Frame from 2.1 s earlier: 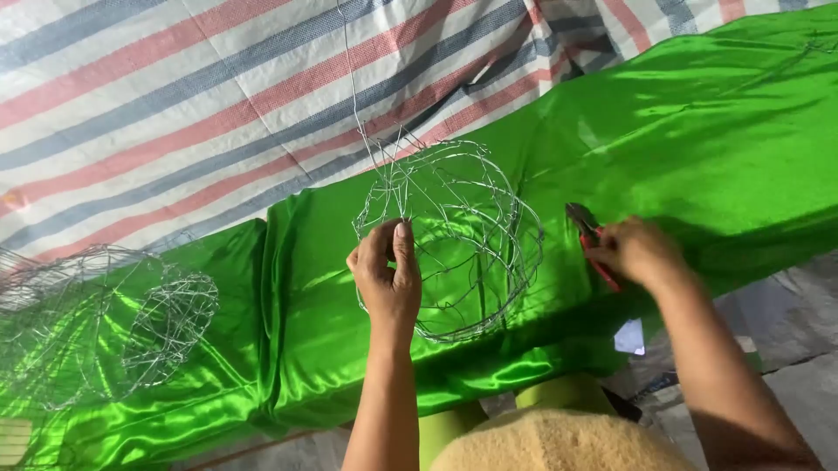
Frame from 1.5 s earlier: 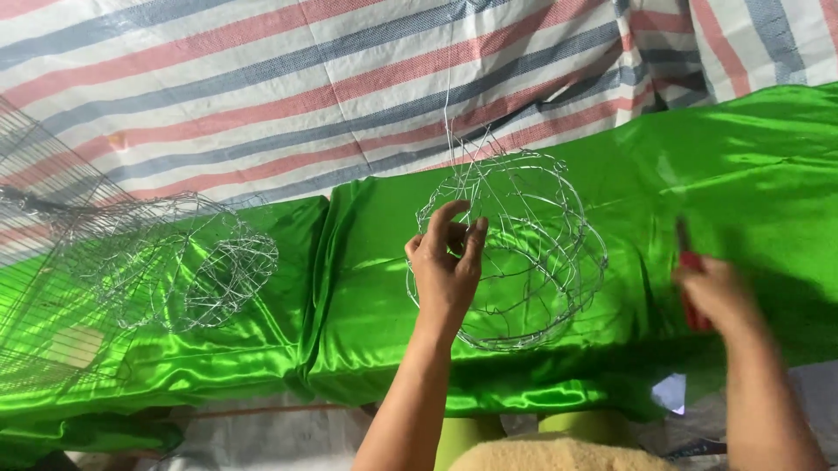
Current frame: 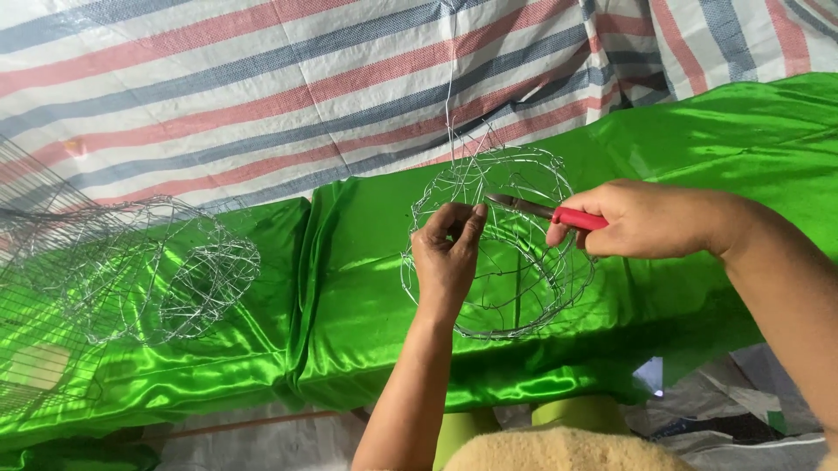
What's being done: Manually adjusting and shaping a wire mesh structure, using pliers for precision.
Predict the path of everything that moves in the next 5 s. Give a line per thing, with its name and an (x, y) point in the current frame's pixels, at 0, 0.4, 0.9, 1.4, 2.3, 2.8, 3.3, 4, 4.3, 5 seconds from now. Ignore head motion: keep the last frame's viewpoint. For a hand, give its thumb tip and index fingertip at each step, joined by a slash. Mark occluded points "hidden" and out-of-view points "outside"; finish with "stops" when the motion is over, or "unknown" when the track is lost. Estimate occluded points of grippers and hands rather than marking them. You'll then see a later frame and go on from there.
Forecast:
red-handled pliers: (550, 213) (546, 215) (544, 209) (540, 200) (552, 218) (549, 221) (546, 227) (604, 235) (593, 240) hidden
left hand: (486, 211)/(483, 226) (487, 212)/(484, 225) (483, 210)/(476, 227) (479, 205)/(476, 226) (492, 219)/(487, 215) (485, 204)/(484, 206) (490, 212)/(485, 220) (481, 206)/(476, 203) (474, 209)/(471, 206) (453, 203)/(423, 185)
right hand: (593, 247)/(555, 251) (582, 246)/(556, 254) (602, 231)/(573, 243) (576, 212)/(554, 200) (582, 257)/(545, 253) (579, 269)/(548, 255) (565, 268)/(549, 262) (598, 255)/(607, 249) (592, 255)/(605, 252) (533, 240)/(528, 222)

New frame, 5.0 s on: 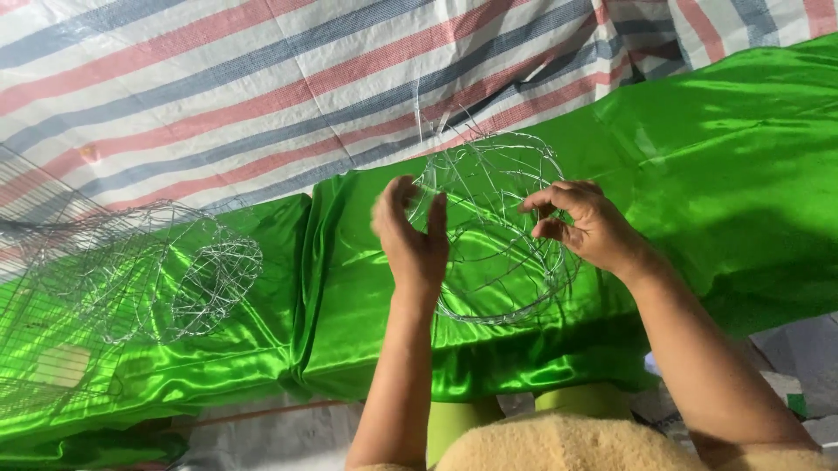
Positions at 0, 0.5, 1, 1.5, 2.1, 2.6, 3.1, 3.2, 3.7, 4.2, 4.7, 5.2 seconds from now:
round wire mesh basket: (498, 226) (485, 235) (482, 237) (481, 234) (510, 218) (498, 220) (499, 222) (500, 223) (497, 222) (488, 224) (491, 225) (493, 234)
left hand: (442, 196)/(410, 179) (522, 248)/(491, 261) (506, 252)/(479, 286) (499, 252)/(490, 241) (458, 230)/(456, 231) (503, 226)/(497, 225) (494, 233)/(485, 213) (488, 231)/(480, 203) (478, 227)/(475, 212) (497, 239)/(500, 213) (511, 237)/(514, 220) (493, 213)/(480, 198)
right hand: (526, 231)/(522, 212) (518, 249)/(523, 233) (505, 243)/(522, 245) (520, 235)/(524, 179) (500, 248)/(498, 208) (501, 247)/(501, 213) (503, 249)/(505, 225) (500, 250)/(504, 229) (562, 218)/(565, 207) (514, 246)/(522, 188) (522, 234)/(515, 196) (511, 225)/(502, 176)

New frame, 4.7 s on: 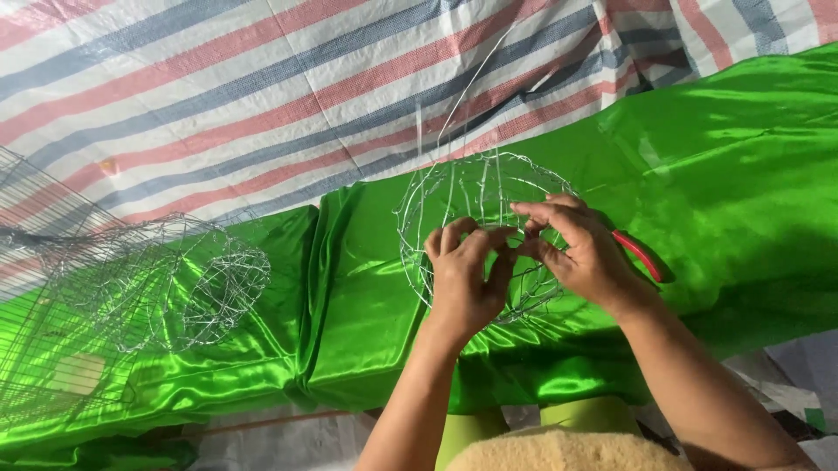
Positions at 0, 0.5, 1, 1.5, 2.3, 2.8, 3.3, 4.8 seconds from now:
left hand: (511, 248)/(512, 231) (494, 223)/(482, 209) (488, 223)/(488, 220) (489, 223)/(491, 223) (477, 201)/(484, 199) (474, 222)/(474, 215) (461, 210)/(448, 197) (502, 260)/(479, 261)
right hand: (522, 244)/(514, 207) (510, 236)/(501, 188) (505, 201)/(505, 191) (486, 178)/(496, 182) (500, 230)/(503, 226) (501, 216)/(499, 210) (494, 220)/(493, 209) (474, 225)/(491, 219)

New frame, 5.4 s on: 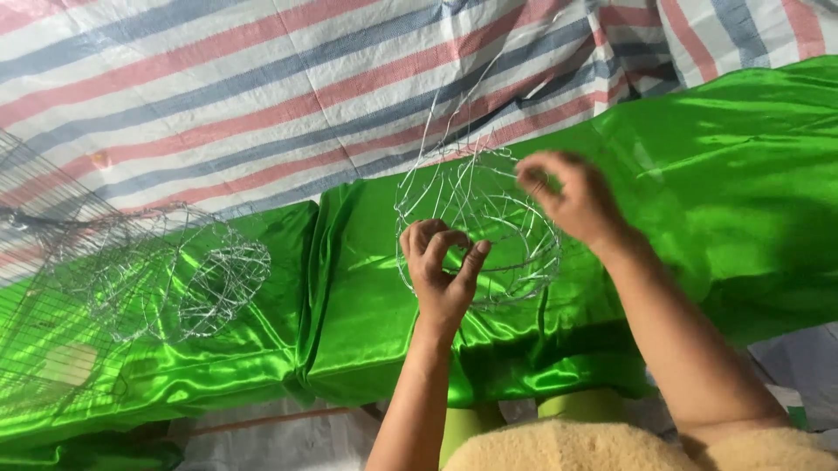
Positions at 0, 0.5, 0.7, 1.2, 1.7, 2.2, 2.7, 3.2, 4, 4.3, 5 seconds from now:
round wire mesh basket: (479, 226) (498, 215) (498, 215) (494, 214) (495, 208) (497, 211) (501, 214) (499, 217) (525, 218) (523, 221) (517, 216)
left hand: (487, 243)/(465, 248) (449, 222)/(439, 217) (437, 215)/(422, 190) (515, 261)/(490, 225) (511, 249)/(495, 220) (516, 246)/(495, 231) (529, 251)/(513, 222) (527, 236)/(477, 196) (490, 193)/(485, 177) (505, 207)/(501, 202) (503, 211)/(501, 208)
right hand: (519, 175)/(522, 173) (508, 197)/(520, 199) (499, 212)/(510, 216) (513, 219)/(515, 226) (523, 215)/(520, 219) (511, 207)/(510, 220) (528, 215)/(522, 219) (551, 187)/(546, 180) (510, 216)/(517, 215) (503, 239)/(514, 220) (549, 221)/(554, 206)

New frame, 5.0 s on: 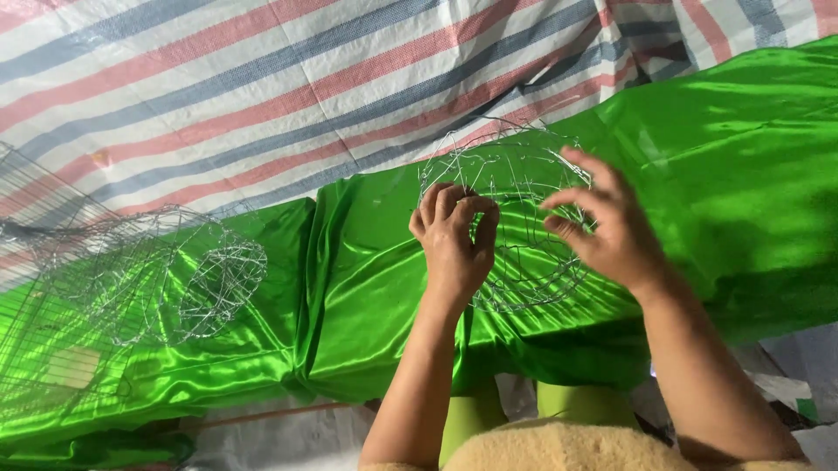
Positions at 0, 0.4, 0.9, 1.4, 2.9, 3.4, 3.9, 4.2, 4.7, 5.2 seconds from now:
round wire mesh basket: (511, 220) (518, 219) (487, 191) (486, 206) (499, 209) (498, 212) (497, 222) (496, 222) (483, 202) (481, 216)
left hand: (495, 213)/(493, 211) (404, 213)/(398, 193) (433, 285)/(419, 264) (410, 239)/(391, 213) (388, 155)/(422, 149) (371, 162)/(402, 148) (383, 235)/(403, 214) (399, 228)/(408, 211) (358, 179)/(403, 173) (350, 258)/(368, 224)
right hand: (544, 225)/(550, 208) (546, 211)/(559, 212) (527, 190)/(542, 192) (504, 224)/(508, 220) (582, 237)/(584, 201) (581, 206)/(607, 186) (618, 192)/(592, 173) (598, 194)/(591, 176) (568, 210)/(589, 193) (611, 140)/(576, 135)

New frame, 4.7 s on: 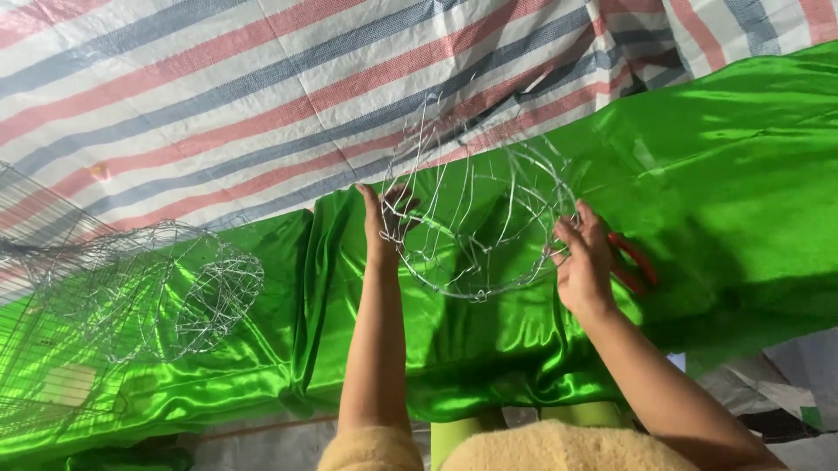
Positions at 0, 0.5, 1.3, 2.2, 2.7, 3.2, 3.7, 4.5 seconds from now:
round wire mesh basket: (481, 209) (479, 223) (482, 220) (474, 207) (470, 230) (470, 228) (478, 231) (485, 227)
left hand: (356, 187)/(400, 181) (347, 266)/(366, 231) (390, 240)/(380, 219) (360, 178)/(381, 165) (352, 224)/(351, 201) (395, 268)/(386, 237) (362, 260)/(366, 230) (396, 268)/(404, 236)
right hand: (565, 217)/(586, 200) (606, 147)/(572, 142) (573, 174)/(553, 188) (543, 175)/(540, 150) (537, 227)/(544, 191) (546, 180)/(532, 162) (578, 179)/(556, 171) (551, 155)/(530, 165)

